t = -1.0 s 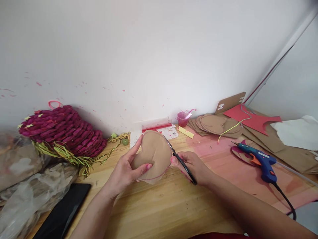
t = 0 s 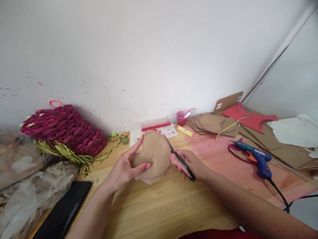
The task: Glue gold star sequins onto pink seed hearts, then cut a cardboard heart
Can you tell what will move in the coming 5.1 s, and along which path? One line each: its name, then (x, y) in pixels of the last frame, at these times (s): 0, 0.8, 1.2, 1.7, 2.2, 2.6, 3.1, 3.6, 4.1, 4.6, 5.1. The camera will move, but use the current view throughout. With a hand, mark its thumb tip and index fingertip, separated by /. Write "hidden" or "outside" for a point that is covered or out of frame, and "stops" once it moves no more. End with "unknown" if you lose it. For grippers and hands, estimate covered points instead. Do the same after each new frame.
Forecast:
left hand: (151, 165)/(142, 137) (150, 166)/(143, 138) (147, 163)/(139, 136) (157, 156)/(147, 145) stops

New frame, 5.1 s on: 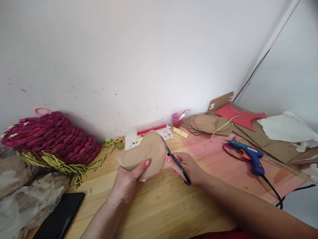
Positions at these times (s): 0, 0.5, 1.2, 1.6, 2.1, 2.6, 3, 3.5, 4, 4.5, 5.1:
brown cardboard heart: (146, 155) (143, 155) (145, 159) (144, 159) (145, 162) (144, 151) (144, 156) (142, 156) (141, 157) (137, 155) (138, 155)
left hand: (151, 160)/(142, 148) (148, 160)/(139, 147) (147, 162)/(143, 152) (145, 163)/(141, 150) (145, 166)/(142, 152) (139, 155)/(140, 154) (147, 158)/(140, 149) (146, 158)/(138, 148) (145, 157)/(137, 146) (136, 152)/(130, 146) (145, 155)/(134, 144)
right hand: (166, 158)/(178, 167) (164, 162)/(178, 168) (164, 161)/(177, 168) (164, 164)/(175, 171) (164, 161)/(176, 170) (165, 157)/(177, 166) (164, 161)/(175, 169) (165, 160)/(178, 170) (164, 163)/(179, 170) (161, 166)/(176, 173) (163, 163)/(177, 173)

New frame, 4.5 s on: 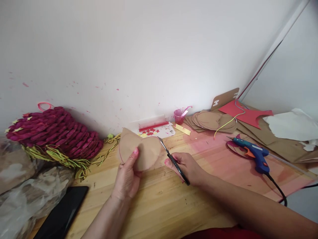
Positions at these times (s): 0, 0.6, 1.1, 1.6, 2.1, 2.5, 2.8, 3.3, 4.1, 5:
left hand: (138, 148)/(133, 142) (147, 151)/(136, 140) (145, 150)/(135, 140) (144, 152)/(136, 140) (144, 153)/(137, 139) (140, 151)/(136, 141) (141, 148)/(137, 143) (143, 149)/(137, 142) (142, 149)/(136, 141) (143, 151)/(140, 142)
right hand: (164, 162)/(179, 169) (166, 159)/(180, 169) (165, 163)/(181, 170) (164, 166)/(179, 170) (164, 166)/(182, 173) (164, 168)/(181, 171) (163, 165)/(180, 172) (164, 165)/(181, 174) (163, 170)/(180, 173) (165, 170)/(179, 174)

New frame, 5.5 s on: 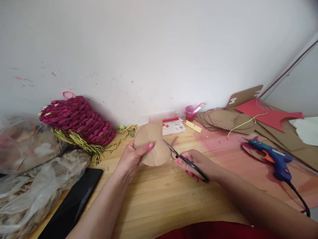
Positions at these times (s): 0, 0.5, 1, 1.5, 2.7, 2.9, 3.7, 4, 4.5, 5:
brown cardboard heart: (152, 144) (151, 145) (152, 145) (151, 145) (152, 146) (152, 145) (159, 151) (165, 155) stops
black-handled scissors: (184, 159) (184, 162) (183, 162) (182, 162) (182, 163) (181, 163) (185, 152) (188, 153) stops
left hand: (154, 144)/(150, 135) (154, 144)/(150, 136) (154, 144)/(149, 135) (153, 145)/(149, 136) (154, 145)/(150, 135) (154, 145)/(150, 135) (155, 145)/(151, 134) (162, 150)/(158, 139) (163, 152)/(160, 140) (164, 152)/(160, 140)
right hand: (175, 165)/(188, 170) (175, 166)/(190, 171) (173, 166)/(191, 170) (173, 167)/(187, 170) (172, 166)/(189, 170) (172, 167)/(188, 170) (177, 151)/(183, 162) (179, 152)/(184, 164) stops

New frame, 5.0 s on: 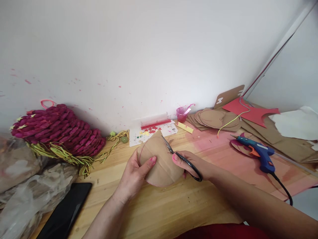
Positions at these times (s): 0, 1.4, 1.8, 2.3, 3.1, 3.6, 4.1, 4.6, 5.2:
brown cardboard heart: (159, 161) (158, 163) (158, 162) (158, 158) (160, 162) (159, 162) (158, 162) (156, 163) (152, 164)

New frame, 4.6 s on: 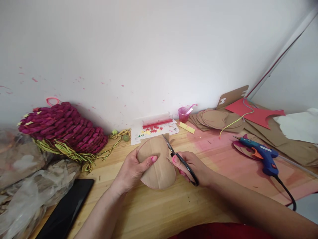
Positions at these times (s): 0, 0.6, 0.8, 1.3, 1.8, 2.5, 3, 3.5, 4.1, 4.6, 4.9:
brown cardboard heart: (157, 162) (153, 163) (151, 163) (149, 165) (152, 165) (149, 168) (149, 169) (147, 169) (152, 152) stops
left hand: (157, 156)/(154, 143) (154, 158)/(153, 145) (152, 159)/(152, 145) (151, 159)/(149, 145) (153, 161)/(151, 145) (153, 164)/(151, 148) (153, 163)/(151, 146) (151, 163)/(150, 147) (157, 153)/(149, 143) stops
right hand: (170, 158)/(181, 168) (170, 161)/(183, 169) (168, 163)/(184, 170) (169, 162)/(181, 173) (173, 156)/(178, 172) (171, 160)/(178, 174) (170, 163)/(180, 174) (169, 165)/(182, 174) (174, 151)/(181, 165) stops

